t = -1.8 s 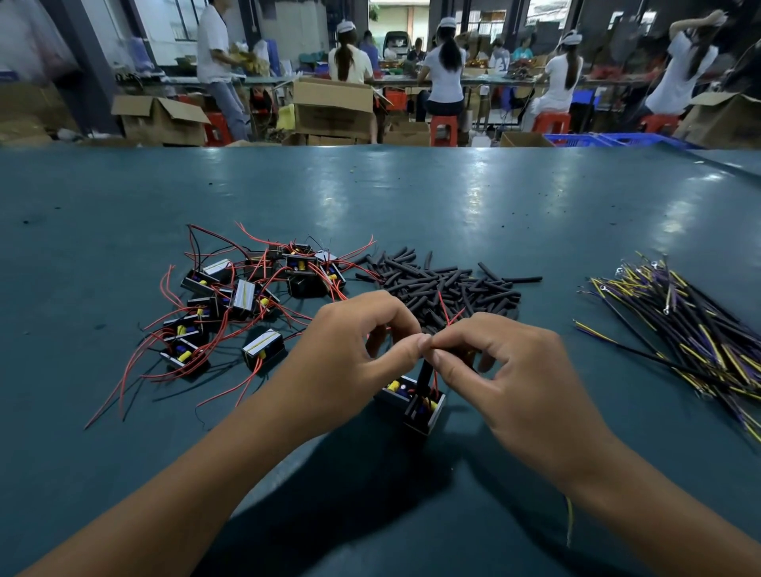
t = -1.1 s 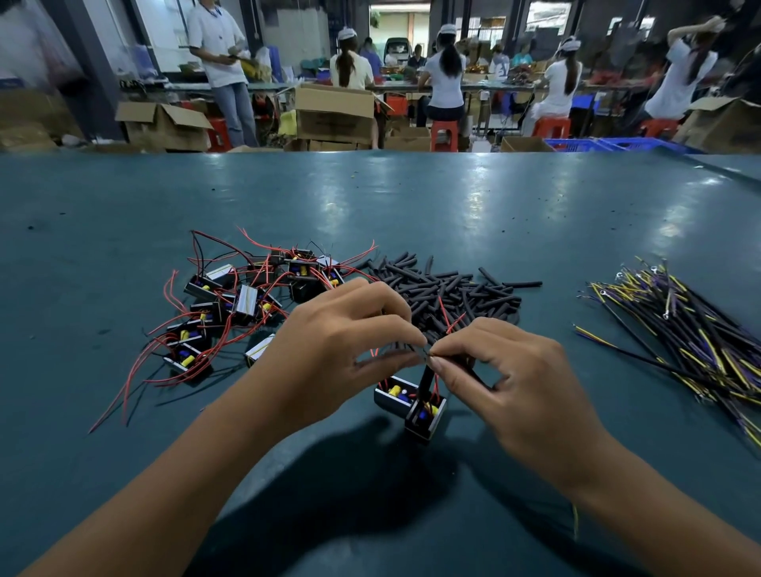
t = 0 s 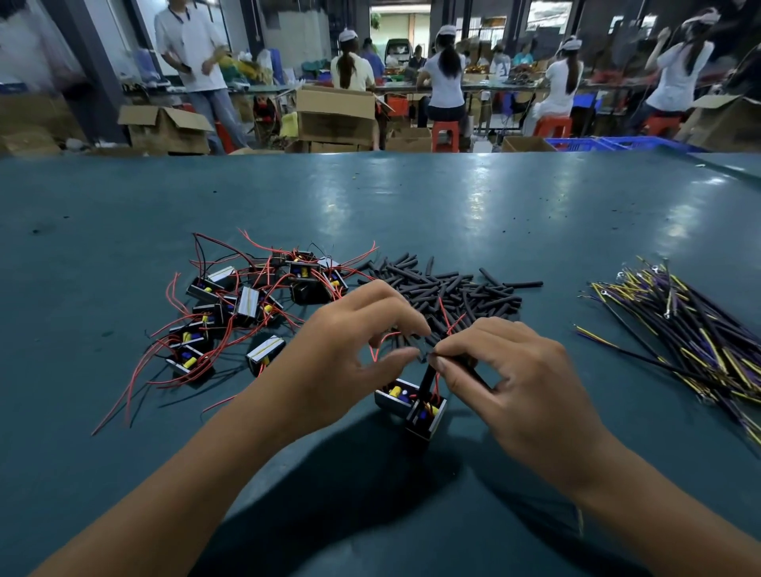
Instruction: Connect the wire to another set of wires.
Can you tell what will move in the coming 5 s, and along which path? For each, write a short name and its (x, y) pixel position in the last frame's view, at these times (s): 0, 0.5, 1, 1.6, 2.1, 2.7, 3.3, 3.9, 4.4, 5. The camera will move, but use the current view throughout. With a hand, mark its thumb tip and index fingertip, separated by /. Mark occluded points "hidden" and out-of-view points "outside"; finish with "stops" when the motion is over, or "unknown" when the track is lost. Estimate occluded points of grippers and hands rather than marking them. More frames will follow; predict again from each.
pair of black driver modules with red and black leads: (414, 408) (419, 409) (418, 409) (416, 407) (417, 410) (420, 412) (420, 412) (423, 409) (427, 412) (427, 416)
black-sleeved yellow and purple wire: (490, 390) (494, 392) (492, 398) (495, 396) (494, 391) (498, 389) (496, 391) (501, 386) (503, 385) (525, 389)
left hand: (415, 349)/(420, 336) (428, 347)/(422, 348) (425, 358)/(416, 378) (421, 355)/(422, 340) (429, 348)/(424, 356) (425, 361)/(428, 360) (431, 354)/(432, 356) (440, 341)/(426, 346) (441, 350)/(435, 364) (438, 349)/(443, 331)
right hand: (438, 359)/(436, 362) (439, 361)/(438, 362) (434, 359)/(431, 363) (437, 363)/(438, 364) (438, 359)/(437, 360) (442, 357)/(441, 357) (440, 357)/(439, 356) (445, 355)/(443, 356) (447, 353)/(446, 356) (450, 368)/(447, 364)

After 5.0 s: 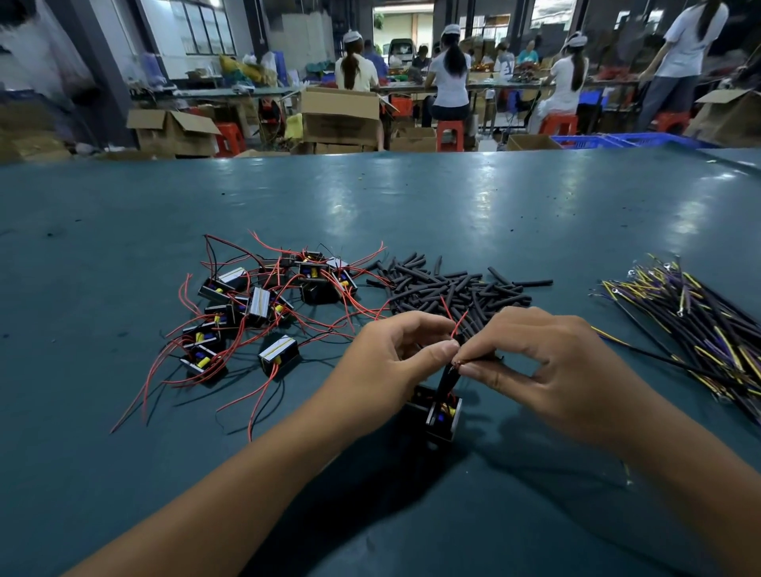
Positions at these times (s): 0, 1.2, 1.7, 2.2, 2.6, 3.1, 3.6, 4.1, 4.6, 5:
pair of black driver modules with red and black leads: (436, 414) (438, 422) (438, 424) (440, 425) (440, 424) (440, 424) (443, 425) (435, 420) (440, 423) (448, 430)
black-sleeved yellow and purple wire: (535, 387) (544, 422) (553, 431) (549, 436) (550, 430) (545, 427) (552, 421) (553, 410) (516, 366) (511, 374)
black heat shrink tube: (448, 379) (452, 379) (456, 389) (455, 396) (456, 393) (451, 390) (456, 390) (457, 392) (454, 403) (453, 411)
black heat shrink tube: hidden hidden hidden hidden hidden hidden hidden (450, 371) (443, 391) (441, 397)
left hand: (447, 347)/(451, 330) (453, 359)/(459, 365) (460, 370)/(463, 372) (461, 368)/(452, 366) (458, 362)/(450, 366) (450, 357)/(453, 358) (442, 362)/(458, 362) (436, 341)/(444, 348) (453, 348)/(441, 358) (455, 355)/(437, 372)
right hand: (460, 366)/(456, 362) (465, 351)/(467, 369) (467, 354)/(477, 371) (459, 362)/(463, 364) (465, 357)/(456, 361) (461, 350)/(454, 360) (456, 352)/(455, 361) (457, 350)/(462, 363) (457, 368)/(463, 388) (452, 375)/(459, 395)

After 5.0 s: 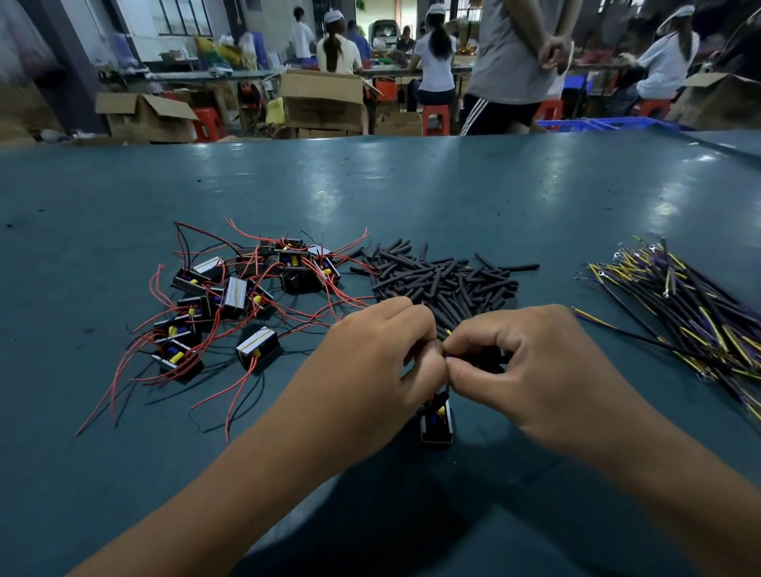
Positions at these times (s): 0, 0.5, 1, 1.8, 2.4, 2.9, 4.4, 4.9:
pair of black driver modules with red and black leads: (434, 421) (420, 419) (419, 414) (417, 410) (415, 410) (413, 411) (424, 416) (410, 409)
black-sleeved yellow and purple wire: (499, 360) (494, 365) (501, 361) (492, 367) (498, 361) (490, 372) (493, 379) (508, 348)
black heat shrink tube: (439, 401) (437, 405) (439, 403) (436, 402) (437, 403) (429, 409) hidden (434, 382)
black heat shrink tube: (426, 387) (424, 395) (427, 386) (424, 384) (425, 385) (421, 392) hidden (418, 374)
left hand: (441, 342)/(422, 360) (424, 352)/(422, 385) (434, 343)/(429, 340) (430, 346)/(411, 381) (424, 358)/(428, 340) (433, 357)/(417, 359) (418, 375)/(414, 381) (436, 354)/(435, 357)
right hand: (437, 363)/(445, 384) (433, 371)/(439, 384) (437, 367)/(444, 380) (432, 365)/(431, 376) (439, 365)/(443, 376) (428, 375)/(436, 382) (433, 373)/(437, 379) (448, 343)/(450, 358)

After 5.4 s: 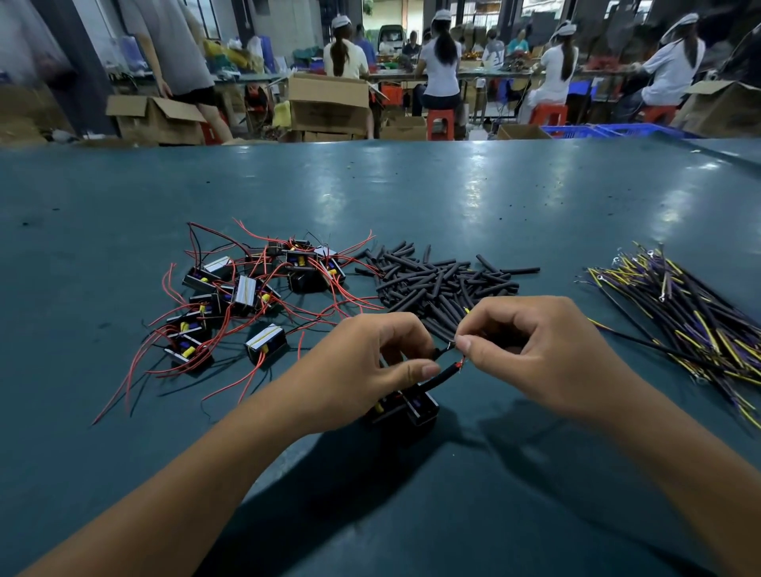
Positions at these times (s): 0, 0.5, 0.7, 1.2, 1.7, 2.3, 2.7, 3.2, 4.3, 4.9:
pair of black driver modules with red and black leads: (408, 407) (405, 404) (402, 408) (401, 403) (402, 405) (399, 383) (399, 368) (406, 386) (402, 430) (394, 417)
black-sleeved yellow and purple wire: (511, 340) (511, 348) (505, 353) (511, 352) (510, 356) (517, 351) (520, 346) (526, 363) (528, 377) (539, 396)
black heat shrink tube: (440, 377) (438, 380) (437, 381) (438, 381) (441, 386) (443, 376) (448, 372) (449, 369) (463, 378) (456, 376)
black heat shrink tube: (432, 356) (430, 352) (433, 354) (437, 353) (440, 359) (431, 352) (437, 349) (443, 347) (452, 352) (441, 354)
left hand: (439, 367)/(429, 363) (429, 360)/(431, 360) (434, 360)/(436, 360) (431, 358)/(430, 360) (438, 360)/(433, 365) (438, 352)/(433, 349) (443, 348)/(435, 346) (441, 348)/(436, 347) (455, 358)/(450, 343) (436, 362)/(441, 351)
right hand: (456, 345)/(468, 355) (460, 352)/(450, 345) (463, 347)/(454, 346) (455, 351)/(452, 345) (459, 357)/(465, 365) (458, 351)/(465, 370) (463, 340)/(470, 370) (466, 334)/(474, 368) (471, 343)/(476, 368) (460, 346)/(482, 370)

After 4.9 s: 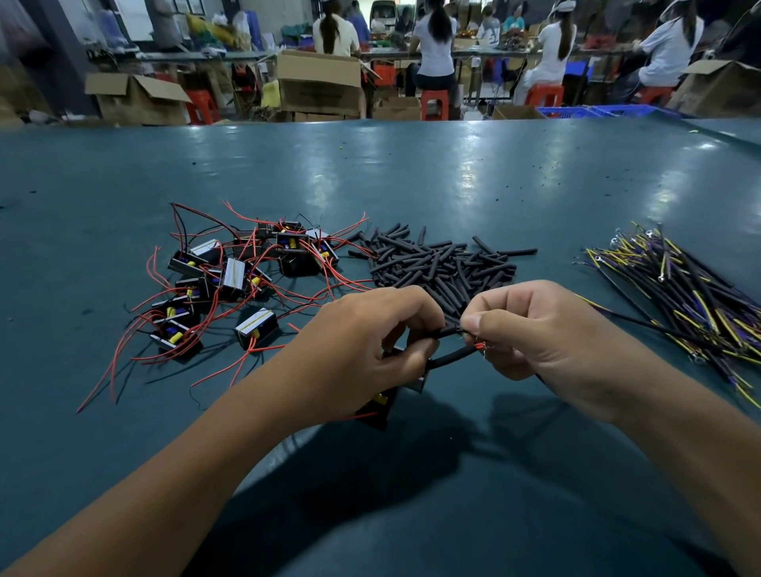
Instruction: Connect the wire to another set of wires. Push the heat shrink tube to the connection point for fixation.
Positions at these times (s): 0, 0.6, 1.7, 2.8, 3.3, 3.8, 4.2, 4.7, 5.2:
pair of black driver modules with red and black leads: (388, 399) (397, 394) (391, 405) (394, 393) (388, 399) (388, 403) (386, 405) (390, 378) (391, 379)
black-sleeved yellow and purple wire: (536, 375) (534, 348) (524, 321) (530, 338) (523, 332) (518, 331) (514, 334) (508, 336) (507, 339)
black heat shrink tube: (452, 357) (456, 351) (459, 367) (441, 359) (427, 362) (438, 353) (430, 357) (423, 363) (424, 363)
black heat shrink tube: (436, 334) (448, 327) (451, 339) (448, 336) (452, 329) (431, 339) (439, 339) (439, 344) (436, 347)
left hand: (431, 343)/(436, 332) (439, 333)/(442, 334) (444, 343)/(440, 350) (445, 343)/(447, 336) (438, 346)/(450, 331) (431, 355)/(429, 335) (439, 366)/(428, 359) (431, 375)/(423, 367) (433, 373)/(425, 369)
right hand: (456, 326)/(478, 350) (466, 318)/(482, 335) (463, 340)/(479, 347) (475, 326)/(469, 311) (472, 326)/(467, 304) (464, 334)/(456, 331) (454, 355)/(458, 350) (456, 356)/(465, 359) (451, 371)/(448, 363)

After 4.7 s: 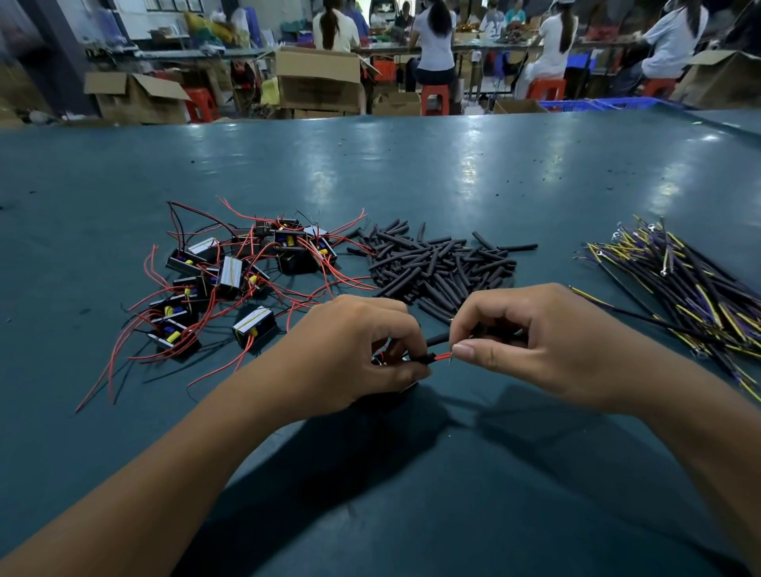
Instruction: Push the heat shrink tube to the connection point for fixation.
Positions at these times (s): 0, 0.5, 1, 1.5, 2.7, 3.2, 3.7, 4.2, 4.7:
pair of black driver modules with red and black leads: (388, 375) (389, 376) (404, 389) (412, 388) (403, 399) (395, 413) (394, 404) (417, 382) (447, 394)
black-sleeved yellow and purple wire: (505, 332) (504, 335) (508, 322) (519, 317) (523, 329) (526, 341) (491, 304) (513, 267) (510, 245)
black heat shrink tube: (421, 359) (422, 359) (435, 352) (448, 342) (456, 333) (459, 336) (416, 355) (437, 337) (462, 327)
black heat shrink tube: (436, 340) (433, 344) hidden hidden hidden hidden (404, 356) (429, 339) (452, 324)
left hand: (429, 372)/(421, 364) (431, 369)/(423, 366) (446, 367)/(431, 357) (458, 352)/(446, 344) (463, 341)/(450, 334) (466, 349)/(451, 327) (442, 324)/(438, 329) (447, 317)/(449, 309) (422, 300)/(409, 298)
right hand: (453, 352)/(462, 355) (448, 367)/(446, 360) (443, 344)/(465, 351) (456, 337)/(466, 343) (471, 317)/(466, 319) (478, 313)/(470, 313) (503, 266)/(495, 252) (449, 296)/(446, 302) (459, 280)/(462, 300)

